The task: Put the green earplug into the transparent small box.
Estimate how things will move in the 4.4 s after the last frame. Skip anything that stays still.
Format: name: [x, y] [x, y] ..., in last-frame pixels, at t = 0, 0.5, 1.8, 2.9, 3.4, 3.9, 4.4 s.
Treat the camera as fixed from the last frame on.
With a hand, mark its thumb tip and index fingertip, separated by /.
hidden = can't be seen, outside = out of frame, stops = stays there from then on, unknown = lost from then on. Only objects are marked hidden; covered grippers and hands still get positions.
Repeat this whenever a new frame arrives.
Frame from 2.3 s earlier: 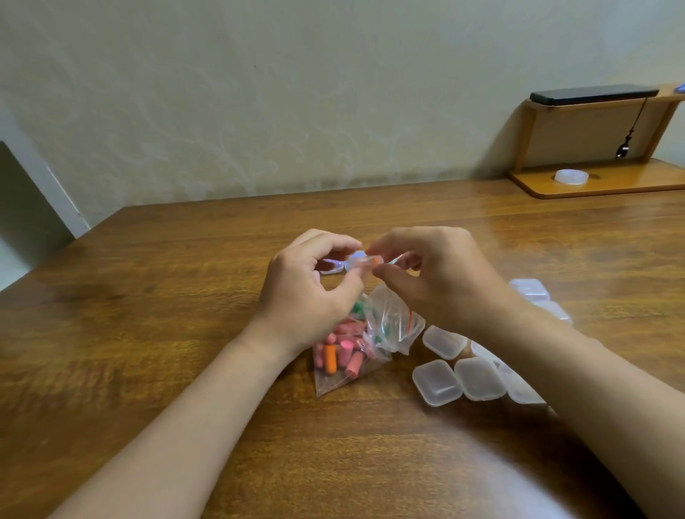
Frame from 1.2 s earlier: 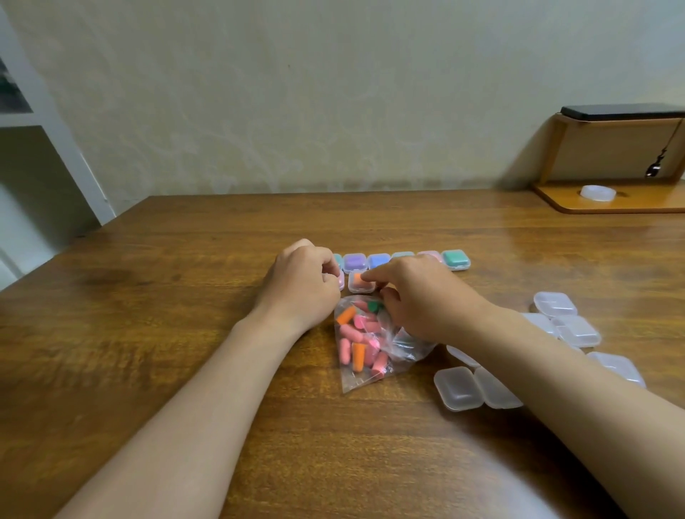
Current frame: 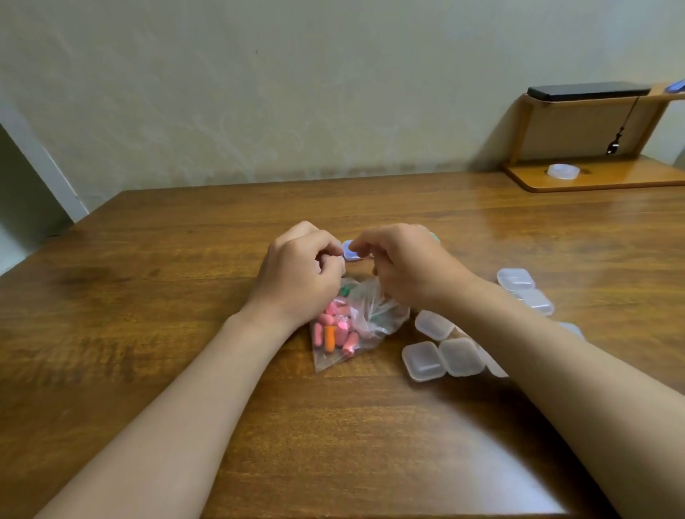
small clear hinged box: [515, 279] [515, 279] [491, 246] [392, 243] [345, 273] [344, 294] [344, 296]
clear zip bag of earplugs: [351, 321] [351, 321] [351, 321] [351, 321] [351, 321] [351, 321] [356, 338]
left hand: [324, 256]/[337, 256] [448, 256]/[458, 251] [511, 222]/[490, 229] [367, 206]/[382, 220] [331, 250]/[333, 236] [327, 275]/[337, 250] [324, 280]/[330, 251]
right hand: [380, 252]/[351, 247] [490, 204]/[456, 196] [503, 248]/[491, 223] [402, 263]/[383, 217] [409, 283]/[412, 277] [405, 312]/[412, 327] [395, 329]/[399, 326]

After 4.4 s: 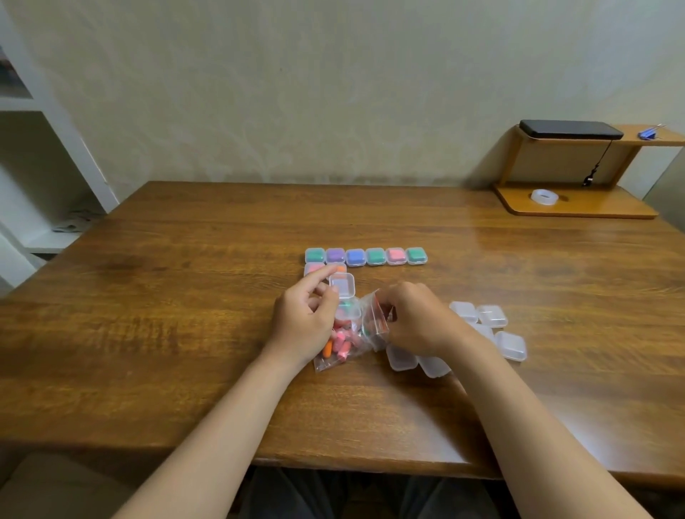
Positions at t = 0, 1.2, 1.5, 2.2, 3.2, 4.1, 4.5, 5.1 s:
small clear hinged box: [345, 300] [339, 293] [338, 293] [337, 294] [325, 289] stops
green foam earplug: hidden [338, 298] [340, 299] [339, 293] [328, 288] stops
left hand: [330, 287]/[336, 263] [327, 288]/[331, 257] [330, 290]/[332, 259] [327, 287]/[323, 260] [319, 280]/[308, 255] stops
right hand: [383, 328]/[386, 326] [346, 298]/[343, 293] [347, 299]/[344, 292] [390, 317]/[389, 317] [374, 307]/[363, 307] [362, 310]/[362, 298] [368, 308]/[370, 297] [389, 313]/[388, 312]

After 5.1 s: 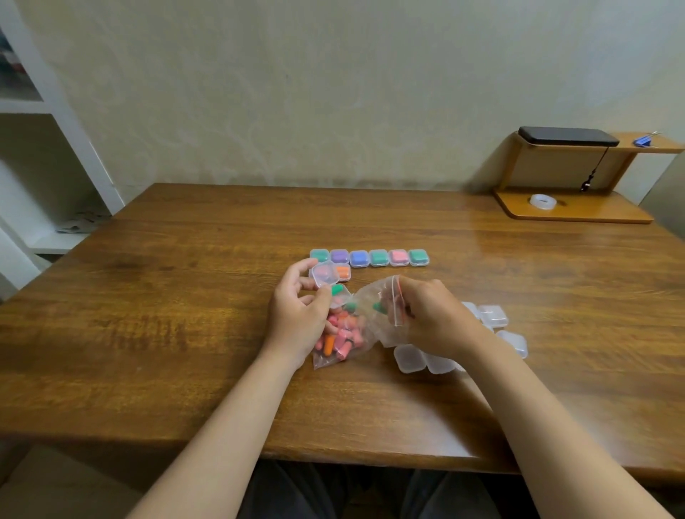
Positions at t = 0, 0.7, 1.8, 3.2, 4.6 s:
small clear hinged box: [333, 288] [335, 290] [331, 290] [341, 285] [347, 287]
green foam earplug: [379, 307] [385, 274] [333, 299] [341, 287] [347, 289]
left hand: [327, 284]/[318, 259] [327, 284]/[319, 256] [329, 280]/[324, 253] [339, 293]/[341, 270] [342, 295]/[343, 276]
right hand: [393, 313]/[392, 311] [391, 267]/[393, 272] [344, 288]/[349, 298] [352, 290]/[348, 273] [353, 291]/[349, 276]

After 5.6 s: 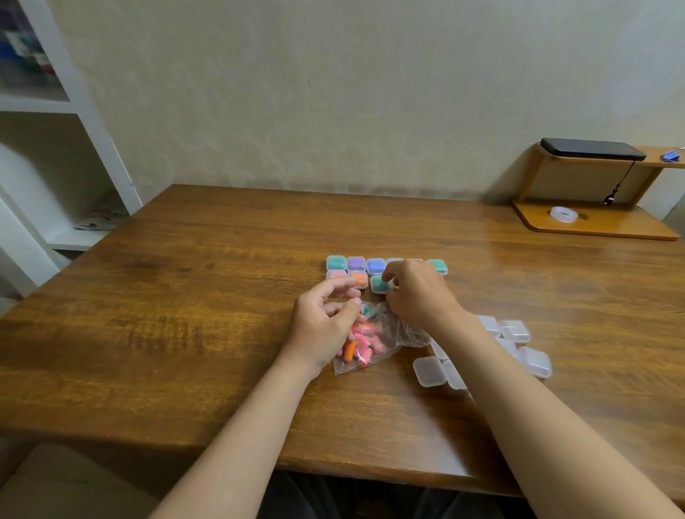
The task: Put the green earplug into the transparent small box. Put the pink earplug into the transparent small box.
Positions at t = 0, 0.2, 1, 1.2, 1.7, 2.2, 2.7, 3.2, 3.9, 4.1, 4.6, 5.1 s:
small clear hinged box: [487, 324] [487, 324] [487, 324] [487, 324] [487, 324] [487, 324] [488, 325] [483, 316] [443, 295] [439, 296] [422, 301] [376, 284]
left hand: [355, 299]/[362, 279] [356, 299]/[363, 280] [355, 300]/[363, 282] [356, 300]/[364, 282] [367, 298]/[377, 288] [413, 296]/[421, 288] [419, 298]/[427, 291] [424, 299]/[433, 293] [431, 298]/[433, 293] [426, 301]/[426, 295] [395, 276]/[406, 274] [356, 274]/[359, 258]
right hand: [401, 288]/[384, 273] [398, 287]/[383, 270] [392, 287]/[379, 269] [395, 280]/[384, 271] [471, 297]/[455, 281] [496, 319]/[477, 298] [489, 323]/[469, 300] [481, 313]/[476, 299] [441, 296]/[436, 282] [438, 303]/[432, 282] [436, 320]/[415, 275] [445, 300]/[452, 289]

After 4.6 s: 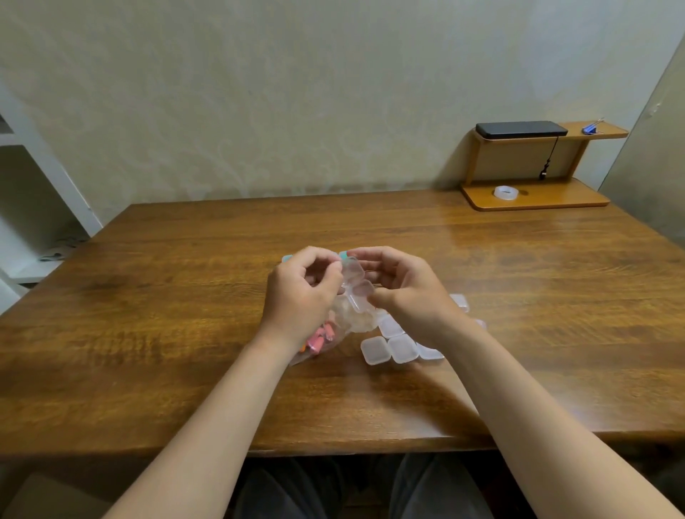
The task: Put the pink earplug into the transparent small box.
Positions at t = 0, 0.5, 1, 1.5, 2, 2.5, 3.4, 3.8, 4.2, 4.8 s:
small clear hinged box: [358, 285] [320, 275] [311, 290] [309, 293] [311, 297] [311, 298] [306, 294] [305, 291] [284, 289] [276, 303]
pink foam earplug: hidden hidden hidden hidden hidden [358, 296] [304, 298] [306, 294] [289, 291] [278, 307]
clear zip bag of earplugs: [339, 321] [339, 321] [327, 320] [319, 325] [319, 324] [323, 320] [309, 328] [309, 328] [309, 328] [314, 319]
left hand: [332, 265]/[340, 262] [301, 269]/[302, 253] [296, 284]/[292, 263] [298, 286]/[288, 266] [298, 287]/[295, 272] [298, 288]/[295, 271] [294, 285]/[292, 271] [302, 290]/[294, 269] [290, 285]/[277, 268] [282, 305]/[280, 295]
right hand: [375, 301]/[351, 262] [385, 282]/[388, 271] [350, 290]/[372, 308] [345, 308]/[337, 314] [347, 309]/[343, 308] [360, 290]/[364, 283] [301, 298]/[312, 297] [309, 293]/[322, 291] [354, 294]/[345, 289] [347, 292]/[345, 305]

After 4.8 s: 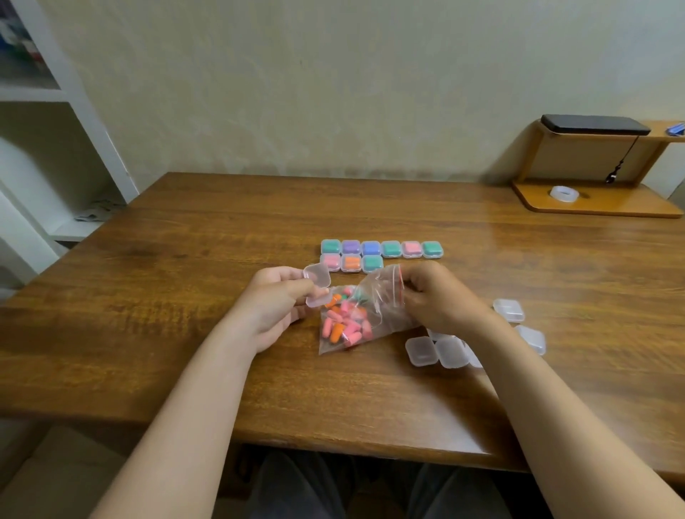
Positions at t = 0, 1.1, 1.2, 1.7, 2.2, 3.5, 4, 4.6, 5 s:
small clear hinged box: [318, 289] [310, 301] [313, 301] [318, 299] [321, 302] [321, 302] [355, 284] [384, 281] [383, 279]
pink foam earplug: [319, 293] [311, 305] [314, 306] [319, 305] [323, 308] [323, 307] [357, 287] [385, 284] [385, 283]
pink foam earplug: hidden hidden hidden hidden hidden [402, 280] [410, 278] [390, 287] [389, 289]
clear zip bag of earplugs: [362, 311] [348, 321] [347, 319] [343, 315] [345, 316] [362, 311] [377, 322] stops
left hand: [324, 292]/[321, 281] [322, 306]/[312, 289] [323, 305]/[313, 289] [324, 304]/[321, 289] [328, 307]/[324, 290] [333, 308]/[322, 288] [364, 285]/[352, 263] [392, 285]/[381, 267] [395, 284]/[378, 264]
right hand: [393, 285]/[390, 298] [362, 323]/[365, 334] [364, 319]/[366, 332] [352, 316]/[361, 322] [352, 320]/[362, 321] [407, 286]/[399, 291] [420, 275]/[419, 279] [402, 287]/[405, 294] [400, 288]/[407, 292]

